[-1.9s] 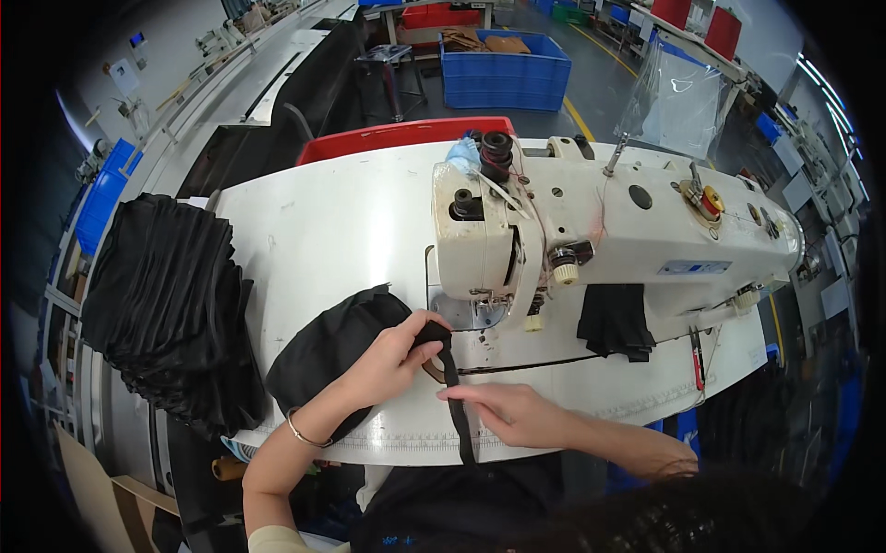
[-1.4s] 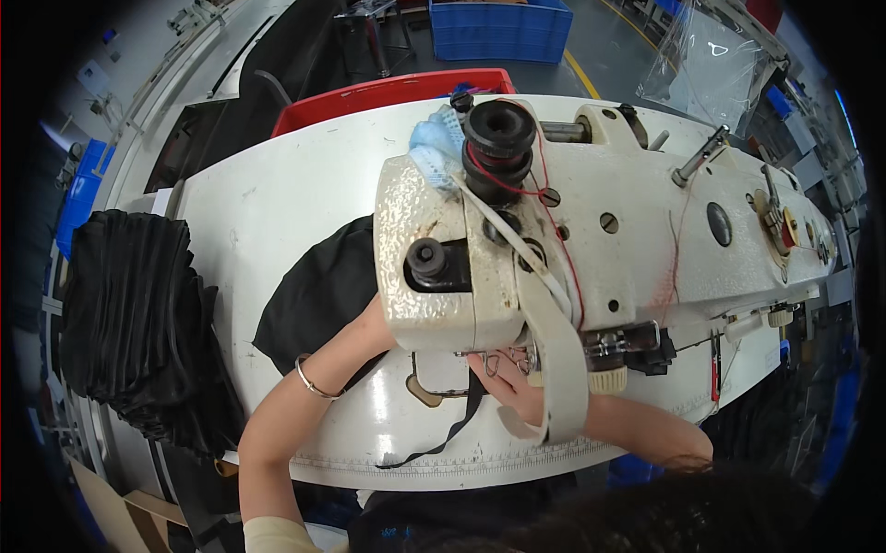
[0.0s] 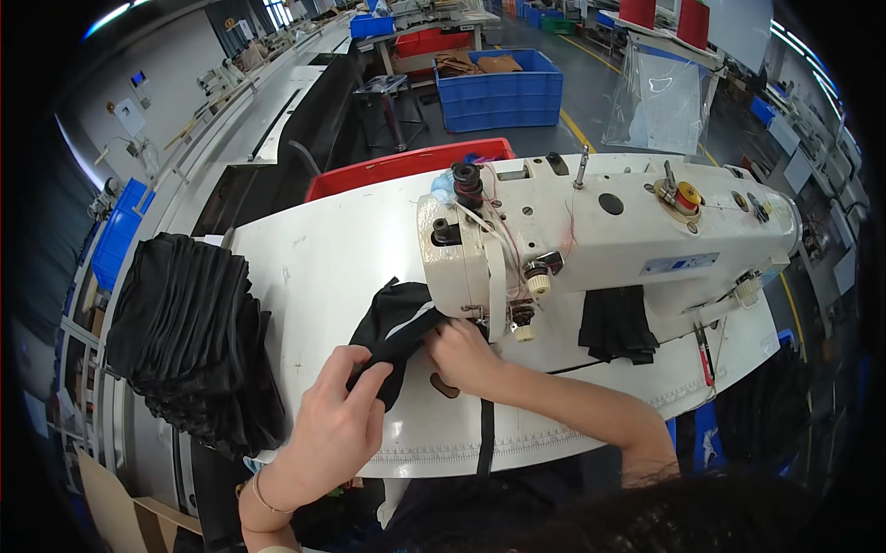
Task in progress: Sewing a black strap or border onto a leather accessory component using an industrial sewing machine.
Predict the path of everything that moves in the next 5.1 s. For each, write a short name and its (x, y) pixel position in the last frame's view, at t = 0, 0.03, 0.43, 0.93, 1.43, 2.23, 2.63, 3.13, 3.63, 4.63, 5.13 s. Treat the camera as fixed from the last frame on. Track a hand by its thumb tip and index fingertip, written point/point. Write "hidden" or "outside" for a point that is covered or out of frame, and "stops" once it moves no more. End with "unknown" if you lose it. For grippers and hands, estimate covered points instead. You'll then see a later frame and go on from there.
black fabric pouch piece with pale stripe and label: (390, 332) (391, 334) (380, 341) (377, 336) (354, 341) (342, 356) (343, 359) (361, 359) (369, 354) (375, 320) (379, 321)
narrow black strap: (487, 422) (487, 421) (485, 438) (487, 398) (477, 444) hidden hidden (482, 424) (483, 428) (477, 417) (481, 413)
left hand: (358, 400)/(382, 375) (351, 389)/(375, 365) (435, 394)/(432, 354) (455, 359)/(450, 338) (437, 377)/(449, 357) (458, 395)/(463, 370) (461, 396)/(467, 376) (463, 387)/(472, 359) (455, 381)/(471, 360) (458, 366)/(469, 348) (458, 364)/(467, 347)
right hand: (432, 355)/(424, 335) (436, 355)/(426, 335) (452, 386)/(448, 370) (487, 484)/(452, 444) (500, 395)/(492, 387) (506, 407)/(509, 406) (501, 411)/(504, 410) (508, 397)/(507, 390) (505, 399)/(493, 391) (517, 375)/(487, 362) (503, 385)/(492, 368)

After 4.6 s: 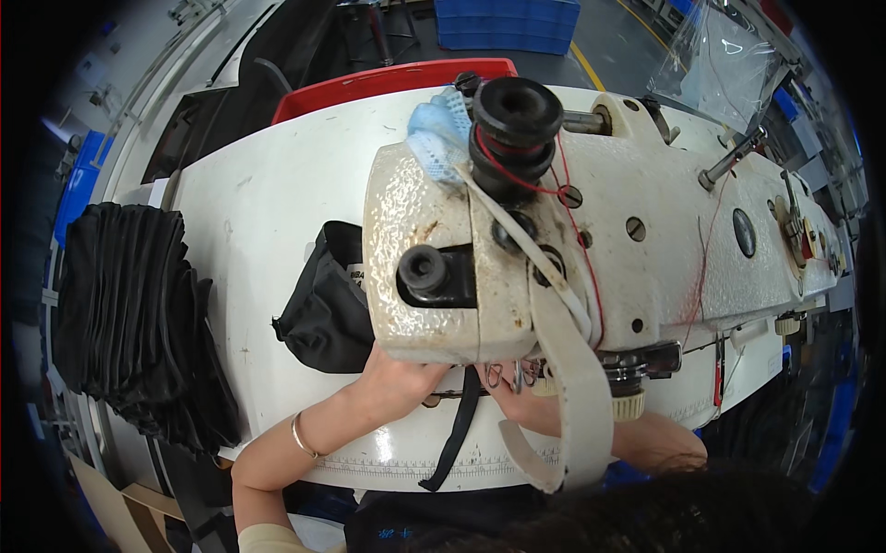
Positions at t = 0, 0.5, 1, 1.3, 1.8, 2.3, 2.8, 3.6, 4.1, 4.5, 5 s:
black fabric pouch piece with pale stripe and label: (331, 304) (336, 302) (346, 322) (334, 313) (323, 358) (320, 320) (408, 397) (410, 393) (410, 392) (411, 395) hidden
narrow black strap: (461, 422) (466, 416) (459, 426) (467, 419) (469, 439) (463, 414) (478, 406) (479, 403) (480, 412) (482, 425) hidden
left hand: (441, 368)/(457, 346) (441, 361)/(453, 342) (434, 381)/(447, 352) (419, 346)/(442, 328) (444, 402)/(462, 384) (439, 366)/(456, 353) (434, 503)/(443, 494) (434, 488)/(447, 473) (454, 482)/(468, 463) (450, 483)/(471, 460) (445, 396)/(465, 378)
right hand: (512, 369)/(477, 355) (495, 382)/(482, 360) (503, 392)/(478, 370) (498, 393)/(490, 378) (505, 414)/(498, 405) (501, 400)/(497, 390) (502, 477)/(486, 463) (505, 479)/(494, 464) (507, 482)/(497, 465) (510, 482)/(497, 463) (504, 407)/(491, 392)

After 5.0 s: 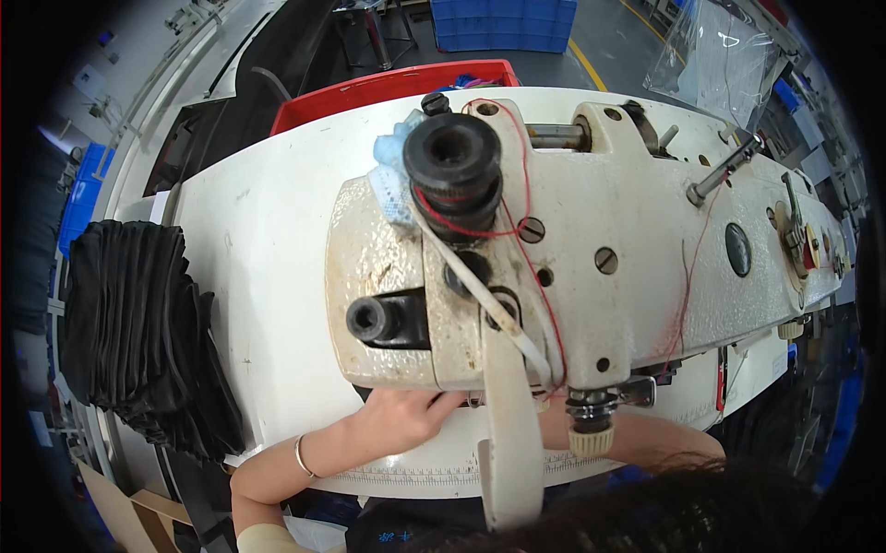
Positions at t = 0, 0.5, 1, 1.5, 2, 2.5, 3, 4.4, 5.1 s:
black fabric pouch piece with pale stripe and label: hidden hidden hidden hidden (339, 313) (340, 262) (327, 337) hidden hidden
left hand: (441, 405)/(461, 388) (430, 397)/(444, 376) (424, 405)/(446, 394) (433, 404)/(454, 388) (441, 397)/(460, 378) (434, 362)/(444, 341) (408, 418)/(419, 399) (443, 493)/(449, 487) (58, 422)/(49, 406)
right hand: (501, 416)/(487, 400) (505, 405)/(494, 392) (506, 400)/(497, 390) (505, 394)/(497, 384) (502, 393)/(493, 377) (505, 389)/(489, 378) (493, 430)/(492, 408) (656, 451)/(656, 441) (97, 406)/(73, 362)

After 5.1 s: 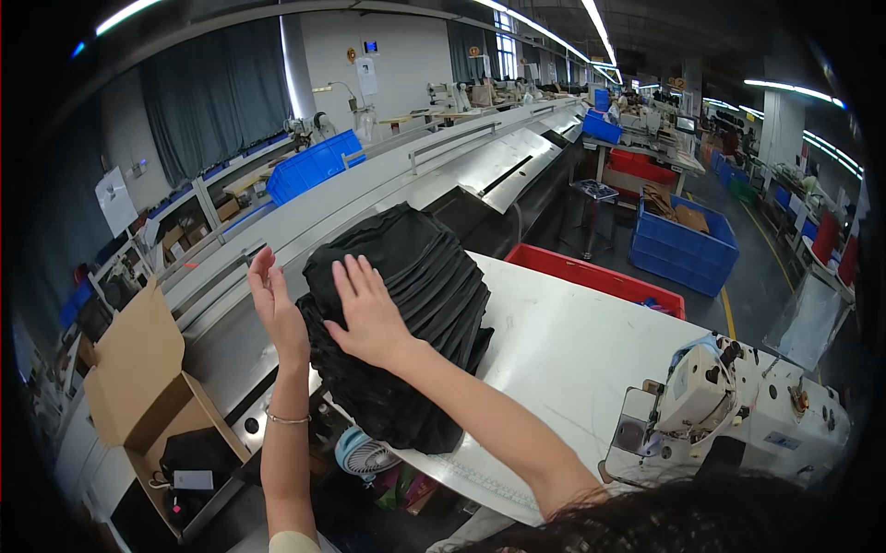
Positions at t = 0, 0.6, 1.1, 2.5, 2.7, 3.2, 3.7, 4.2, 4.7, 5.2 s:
black fabric pouch piece with pale stripe and label: (363, 256) (630, 165) (532, 455) (583, 473) (581, 477) (596, 458) (615, 443) stops
left hand: (271, 267)/(269, 247) (368, 290)/(369, 280) (556, 485)/(554, 471) (633, 416)/(644, 407) (632, 416)/(643, 407) (615, 408)/(622, 400) (704, 462)/(719, 451) (702, 429)/(713, 419) (706, 422)/(711, 412) (723, 499)/(733, 487)
right hand: (336, 313)/(352, 268) (664, 175)/(639, 159) (498, 538)/(495, 508) (607, 501)/(608, 480) (605, 512)/(605, 502) (716, 460)/(719, 450) (730, 424)/(733, 415) (718, 417)/(724, 408) (728, 436)/(736, 423) outside

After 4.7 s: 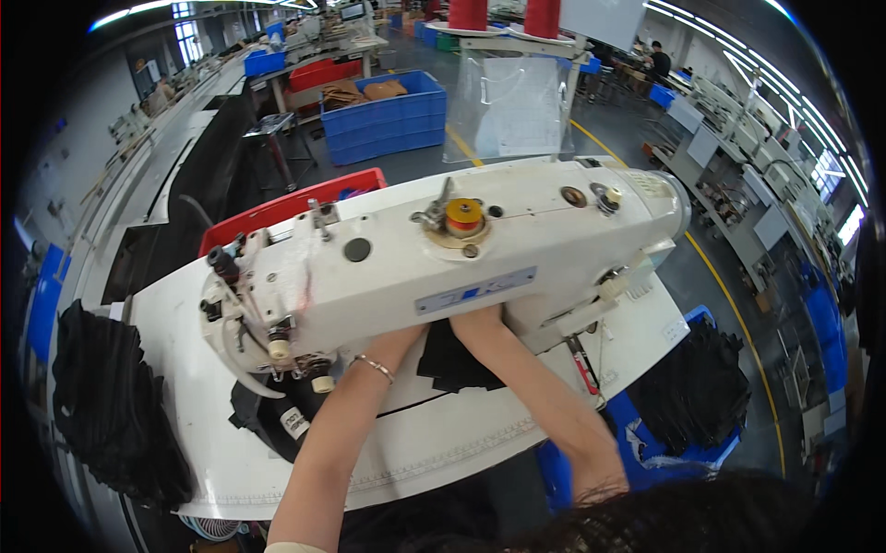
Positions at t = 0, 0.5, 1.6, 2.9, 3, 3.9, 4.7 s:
black fabric pouch piece with pale stripe and label: (277, 412) (277, 412) (277, 412) (237, 375) (236, 376) (232, 384) (232, 386)
narrow black strap: hidden (463, 492) (325, 513) (363, 460) (366, 463) (346, 445) (345, 446)
left hand: (427, 285)/(428, 271) (470, 391)/(479, 363) (230, 497)/(233, 494) (303, 418)/(299, 405) (304, 417)/(300, 405) (312, 433)/(321, 408) (315, 436)/(325, 416)
right hand: (455, 291)/(455, 270) (502, 518)/(472, 492) (445, 493)/(436, 489) (374, 422)/(355, 404) (374, 419)/(360, 402) (352, 441)/(334, 430) (347, 447)/(332, 430)

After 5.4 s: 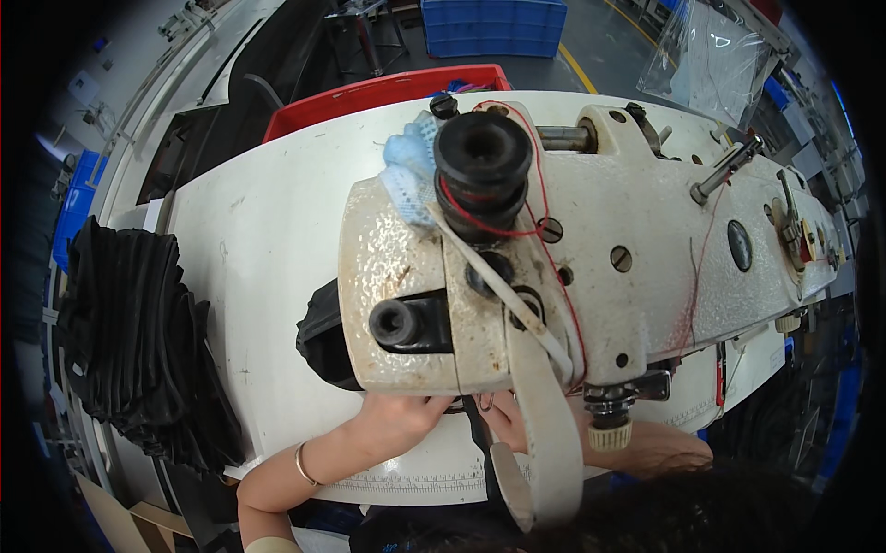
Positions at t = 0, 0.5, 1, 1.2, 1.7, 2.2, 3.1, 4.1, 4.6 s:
black fabric pouch piece with pale stripe and label: (324, 337) (320, 340) (318, 320) (318, 321) (343, 332) (343, 355) (334, 388) (389, 386) (389, 415)
narrow black strap: (480, 434) (479, 432) (482, 435) (482, 436) (484, 428) (484, 457) (475, 440) (479, 423) (483, 426)
left hand: (435, 399)/(452, 380) (438, 398)/(456, 374) (429, 395)/(451, 366) (431, 394)/(454, 366) (430, 417)/(432, 395) (442, 413)/(449, 388) (443, 419)/(461, 398) (413, 470)/(400, 467) (388, 493)/(404, 482)
right hand: (490, 405)/(463, 394) (486, 413)/(467, 392) (484, 415)/(470, 386) (481, 403)/(469, 379) (523, 380)/(513, 364) (501, 410)/(483, 394) (505, 431)/(496, 413) (477, 499)/(460, 470) (509, 517)/(493, 503)

